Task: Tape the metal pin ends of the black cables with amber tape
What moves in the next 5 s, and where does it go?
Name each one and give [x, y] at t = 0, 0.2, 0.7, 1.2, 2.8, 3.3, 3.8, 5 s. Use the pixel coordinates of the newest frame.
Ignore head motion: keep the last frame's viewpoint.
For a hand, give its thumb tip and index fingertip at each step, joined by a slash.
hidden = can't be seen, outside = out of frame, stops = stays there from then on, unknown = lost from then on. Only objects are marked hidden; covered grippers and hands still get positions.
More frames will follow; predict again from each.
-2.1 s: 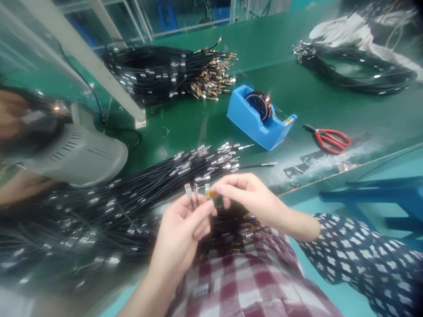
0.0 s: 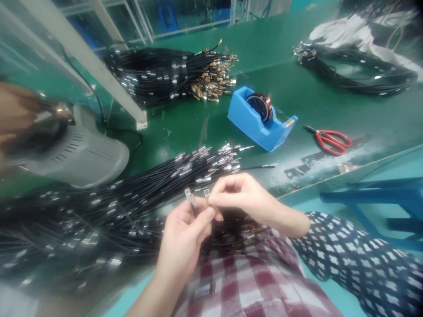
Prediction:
black cable with metal pin end: [194, 203] [196, 206] [212, 196] [220, 201] hidden hidden [211, 203] [201, 196]
black cable with metal pin end: [190, 198] [192, 199] [205, 194] [195, 203] hidden hidden [186, 207] [184, 201]
piece of amber tape: hidden hidden hidden hidden [288, 122] [288, 122] [281, 144] [217, 206]
left hand: [218, 204]/[212, 209] [221, 207]/[215, 216] [218, 202]/[225, 208] [220, 207]/[220, 209] unknown
right hand: [208, 200]/[214, 206] [208, 208]/[208, 205] [219, 187]/[225, 192] [211, 197]/[215, 207] [290, 124]/[288, 128] [290, 123]/[286, 130] [281, 141]/[281, 146] [214, 207]/[214, 202]

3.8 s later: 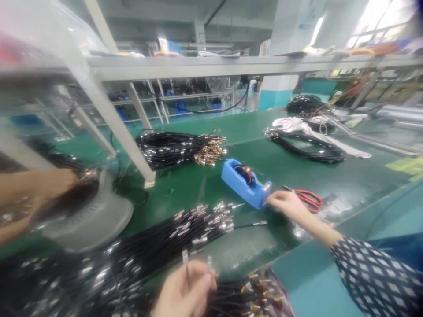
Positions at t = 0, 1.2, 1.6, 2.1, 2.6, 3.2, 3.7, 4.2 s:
black cable with metal pin end: [210, 264] [201, 256] [206, 257] [209, 258] [209, 257] [206, 256] stops
black cable with metal pin end: [187, 269] [186, 263] [190, 259] [190, 266] [191, 266] [190, 260] stops
piece of amber tape: [266, 203] [215, 267] [215, 258] [209, 261] stops
left hand: [215, 269]/[212, 277] [215, 261]/[208, 269] [212, 262]/[209, 256] [212, 267]/[210, 253] [211, 266]/[210, 253] [215, 263]/[206, 267] stops
right hand: [265, 200]/[267, 205] [212, 268]/[212, 264] [217, 256]/[219, 263] [206, 267]/[213, 265] [208, 262]/[213, 265] [209, 252]/[214, 264] [208, 258]/[212, 264] [212, 256]/[214, 263]

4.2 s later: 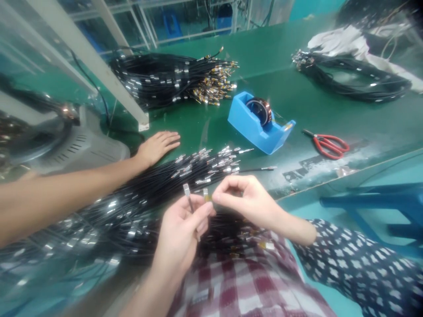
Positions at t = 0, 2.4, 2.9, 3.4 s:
left hand: [215, 202]/[206, 205] [117, 164]/[107, 150] [120, 166]/[114, 152] [141, 169]/[145, 165]

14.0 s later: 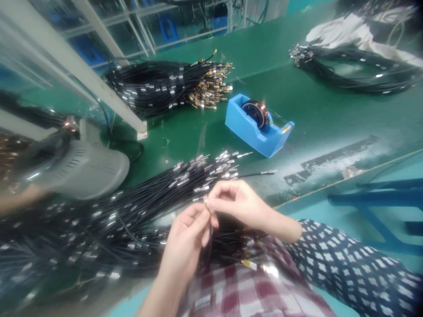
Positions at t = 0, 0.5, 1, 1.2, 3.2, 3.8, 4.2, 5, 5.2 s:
black cable with metal pin end: [207, 204] [208, 212] [231, 242] hidden hidden hidden hidden hidden hidden
black cable with metal pin end: hidden hidden hidden hidden hidden hidden [219, 221] [213, 209] [210, 208]
piece of amber tape: hidden hidden hidden hidden hidden [284, 128] [270, 162] [230, 211] [227, 210]
left hand: [214, 208]/[212, 215] [219, 217]/[219, 225] [232, 236]/[232, 240] [200, 210]/[204, 210] unknown
right hand: [204, 204]/[211, 208] [206, 215]/[210, 211] [238, 189]/[236, 192] [248, 184]/[247, 186] [285, 122]/[284, 127] [287, 129]/[285, 137] [274, 161]/[275, 165] [234, 194]/[227, 201] [221, 217]/[223, 212]

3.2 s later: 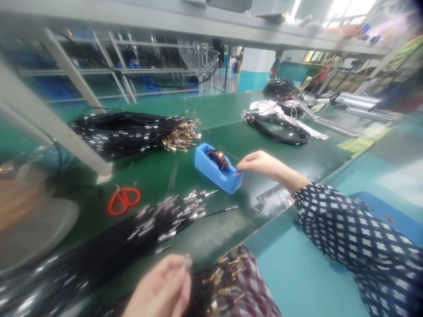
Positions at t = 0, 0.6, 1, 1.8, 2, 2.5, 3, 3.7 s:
black cable with metal pin end: hidden hidden [182, 273] [176, 260] [173, 259] [175, 257] stops
piece of amber tape: hidden [239, 171] [232, 201] [194, 258] [192, 258] [184, 259] [176, 260] hidden
right hand: [237, 168]/[238, 171] [241, 173]/[241, 178] [234, 199]/[236, 202] [198, 238]/[192, 247] [183, 267]/[188, 261] [182, 259]/[189, 264] [173, 262]/[184, 266] [172, 263]/[183, 267]

